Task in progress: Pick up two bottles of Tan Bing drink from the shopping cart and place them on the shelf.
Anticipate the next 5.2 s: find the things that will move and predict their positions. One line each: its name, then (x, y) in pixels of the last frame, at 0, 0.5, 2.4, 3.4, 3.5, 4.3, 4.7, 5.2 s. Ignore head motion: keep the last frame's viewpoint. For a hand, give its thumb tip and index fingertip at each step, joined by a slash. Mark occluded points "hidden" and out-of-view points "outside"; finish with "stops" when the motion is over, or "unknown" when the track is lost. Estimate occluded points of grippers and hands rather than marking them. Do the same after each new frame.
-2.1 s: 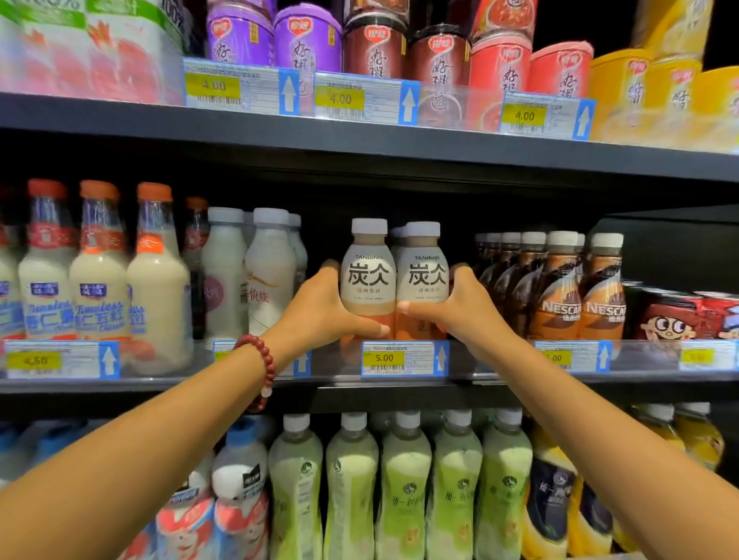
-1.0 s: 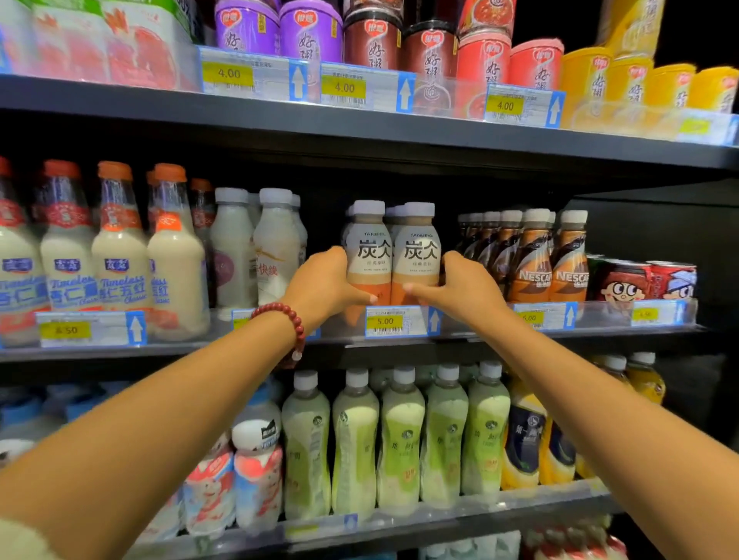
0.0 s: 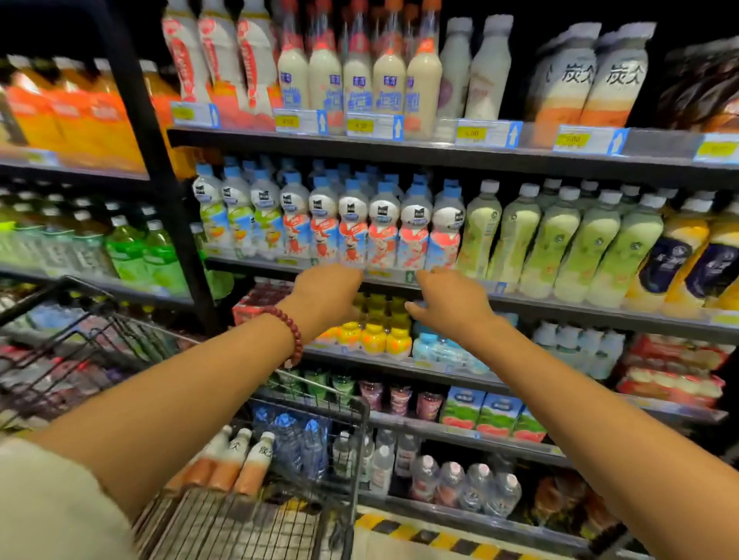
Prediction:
Tan Bing latte bottle: (231, 460) (231, 460) (237, 440) (306, 259) (353, 251) (655, 177) (646, 123) (651, 101)
Tan Bing latte bottle: (255, 464) (255, 464) (262, 439) (383, 283) (437, 277) outside outside outside
left hand: (356, 305)/(347, 291) (206, 383)/(201, 375) (241, 454)/(237, 434) (320, 294)/(310, 244) (369, 290)/(351, 234) (669, 222)/(630, 156) (648, 160)/(627, 105) (670, 138)/(630, 86)
right hand: (406, 298)/(422, 285) (257, 379)/(272, 368) (248, 445)/(262, 433) (356, 288)/(390, 263) (412, 282)/(444, 257) (730, 216)/outside (716, 138)/outside (720, 53)/outside

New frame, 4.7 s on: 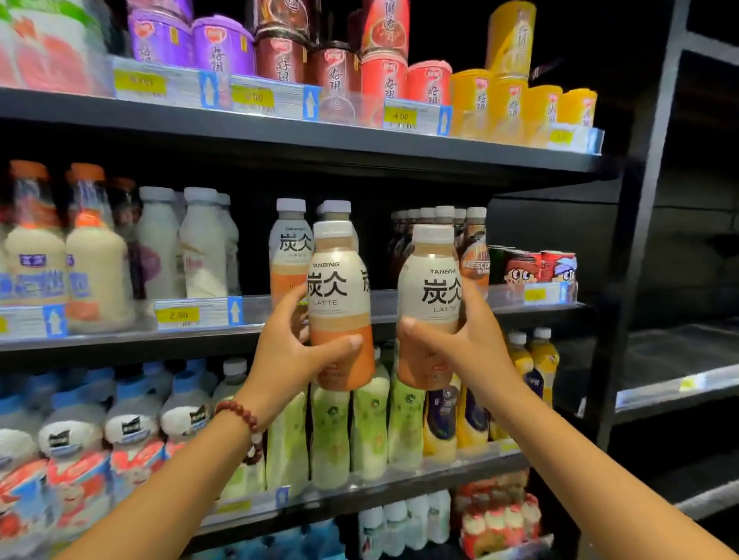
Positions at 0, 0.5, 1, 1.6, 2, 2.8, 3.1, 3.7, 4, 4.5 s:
Tan Bing latte bottle: (339, 306) (345, 279) (348, 276) (348, 277) (347, 278) (353, 277) (371, 270) (393, 239) (376, 256) (373, 254)
Tan Bing latte bottle: (428, 307) (409, 221) (379, 258) (380, 254) (374, 249) (368, 243) (368, 243) (368, 243) (368, 243) hidden
left hand: (357, 342)/(326, 284) (374, 312)/(332, 261) (365, 308)/(335, 260) (367, 309)/(337, 259) (366, 310)/(334, 260) (373, 312)/(342, 260) (388, 308)/(363, 247) (352, 311)/(340, 297) (353, 317)/(344, 298) (349, 316)/(337, 300)
right hand: (402, 319)/(429, 274) (391, 233)/(421, 205) (361, 268)/(374, 258) (388, 272)/(384, 268) (375, 269)/(372, 277) (385, 255)/(368, 260) (361, 279)/(365, 243) (386, 251)/(396, 231) (371, 267)/(375, 248) (367, 270)/(380, 254)

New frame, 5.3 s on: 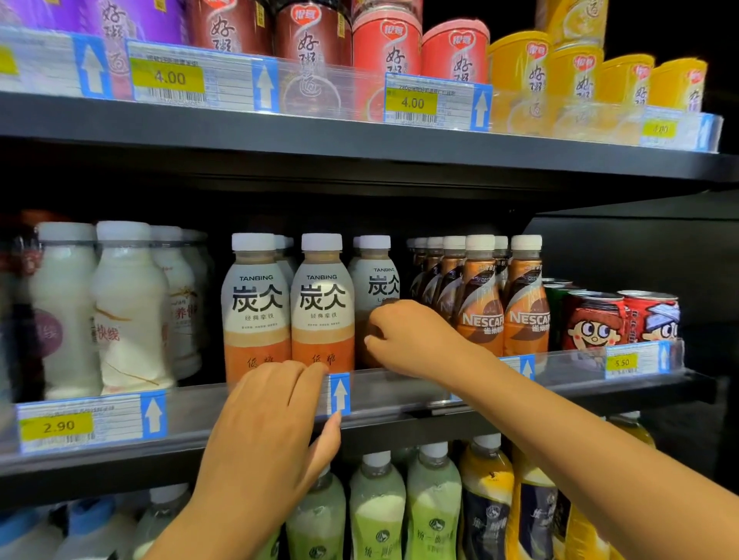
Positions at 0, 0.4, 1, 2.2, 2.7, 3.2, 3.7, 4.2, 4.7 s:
Tan Bing latte bottle: (374, 298) (371, 285) (325, 315) stops
left hand: (336, 417)/(317, 378) (337, 421)/(318, 382) (323, 427)/(303, 408) unknown
right hand: (365, 330)/(379, 342) (361, 334)/(368, 339) (380, 339)/(395, 350) unknown

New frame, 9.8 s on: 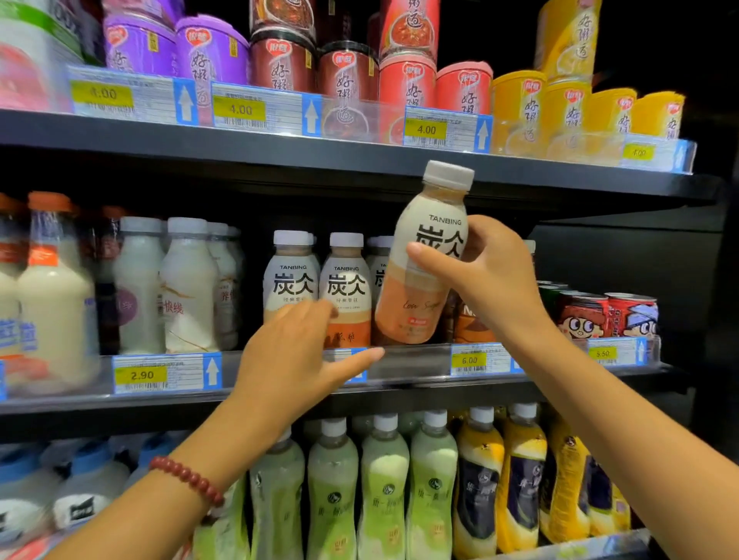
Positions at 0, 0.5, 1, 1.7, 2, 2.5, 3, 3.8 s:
white and orange Tan Bing bottle: (291, 281) (291, 281) (291, 281) (292, 297) (293, 301) (298, 296) stops
Tan Bing latte bottle: (424, 254) (397, 300) (396, 300) (396, 300) (399, 302) (410, 292) stops
brown Nescafe bottle: (471, 323) (471, 323) (471, 323) (471, 323) (471, 323) (471, 323) (477, 298) (480, 299)
left hand: (386, 350)/(341, 321) (358, 360)/(313, 370) (355, 363)/(310, 372) (308, 324)/(278, 292) (311, 325)/(279, 300) (498, 312)/(459, 261) (499, 334)/(462, 302) (499, 329)/(466, 296)
right hand: (409, 243)/(429, 230) (384, 288)/(411, 293) (386, 324)/(404, 302) (387, 325)/(406, 303) (391, 327)/(409, 303) (542, 300)/(550, 281) (512, 332)/(519, 305) (516, 326)/(523, 304)

